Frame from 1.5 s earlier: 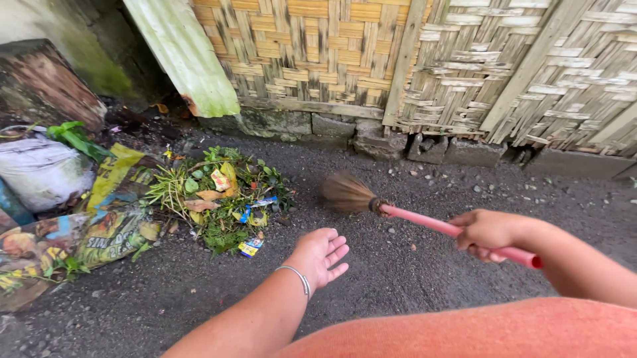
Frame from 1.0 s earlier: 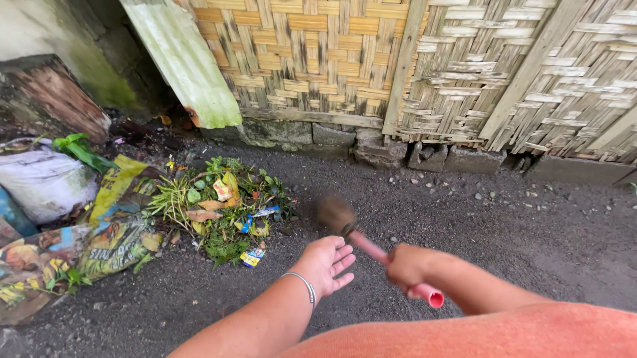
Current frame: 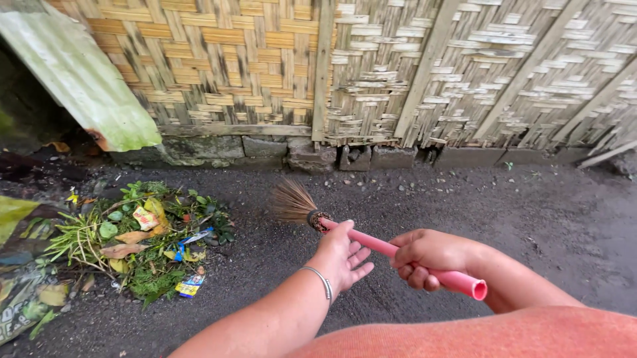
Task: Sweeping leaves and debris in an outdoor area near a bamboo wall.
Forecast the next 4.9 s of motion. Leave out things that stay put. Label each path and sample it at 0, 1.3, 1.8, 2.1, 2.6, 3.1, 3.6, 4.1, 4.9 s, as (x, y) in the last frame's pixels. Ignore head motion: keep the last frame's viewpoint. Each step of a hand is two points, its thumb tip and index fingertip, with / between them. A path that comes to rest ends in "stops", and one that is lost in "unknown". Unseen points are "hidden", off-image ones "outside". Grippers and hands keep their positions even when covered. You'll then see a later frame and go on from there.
stick broom with pink handle: (333, 227) (295, 238) (303, 274) outside (233, 291) (183, 202) (203, 241) (193, 201) (179, 171)
left hand: (348, 223)/(355, 238) (328, 264)/(327, 274) (328, 321)/(327, 323) outside (238, 318)/(226, 329) (207, 248)/(204, 257) (199, 269)/(187, 274) (207, 263)/(203, 270) (204, 199)/(199, 204)
right hand: (396, 265)/(381, 252) (307, 270)/(306, 278) outside outside (203, 312)/(188, 319) (165, 246)/(158, 258) (164, 256)/(159, 259) (156, 259)/(149, 268) (158, 194)/(160, 195)

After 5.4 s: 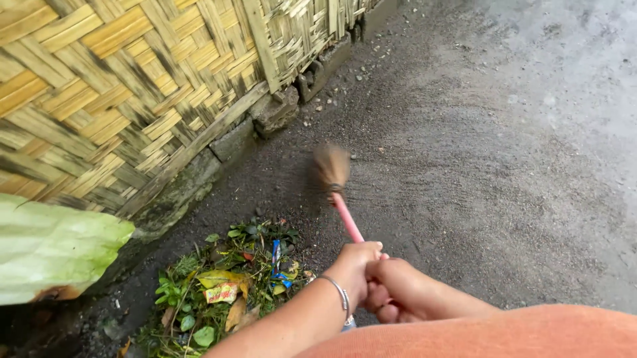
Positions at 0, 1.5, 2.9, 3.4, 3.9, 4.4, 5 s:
stick broom with pink handle: (341, 208) (411, 170) (456, 135) (486, 148) (436, 135) (405, 144) (441, 133)
left hand: (382, 243)/(382, 255) (429, 192)/(431, 201) (500, 174)/(506, 181) (493, 166)/(490, 178) (489, 159)/(494, 163) (430, 155)/(433, 166) (476, 165)/(478, 170)
right hand: (364, 270)/(377, 279) (429, 209)/(437, 208) (523, 191)/(541, 195) (490, 174)/(492, 174) (518, 173)/(533, 174) (425, 174)/(431, 172) (492, 176)/(507, 179)

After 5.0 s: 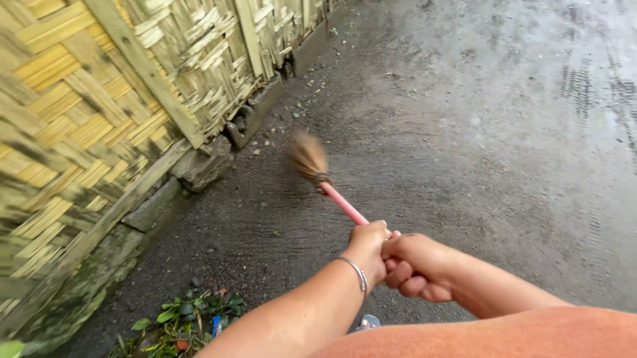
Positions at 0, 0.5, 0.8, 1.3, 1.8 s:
stick broom with pink handle: (335, 197) (282, 202) (338, 175) (462, 123) (451, 87)
left hand: (382, 225)/(385, 229) (331, 223)/(332, 227) (384, 198)/(388, 207) (465, 137)/(456, 136) (326, 87)/(327, 92)
right hand: (382, 250)/(394, 257) (327, 241)/(335, 247) (409, 242)/(413, 245) (480, 145)/(493, 155) (439, 109)/(443, 111)

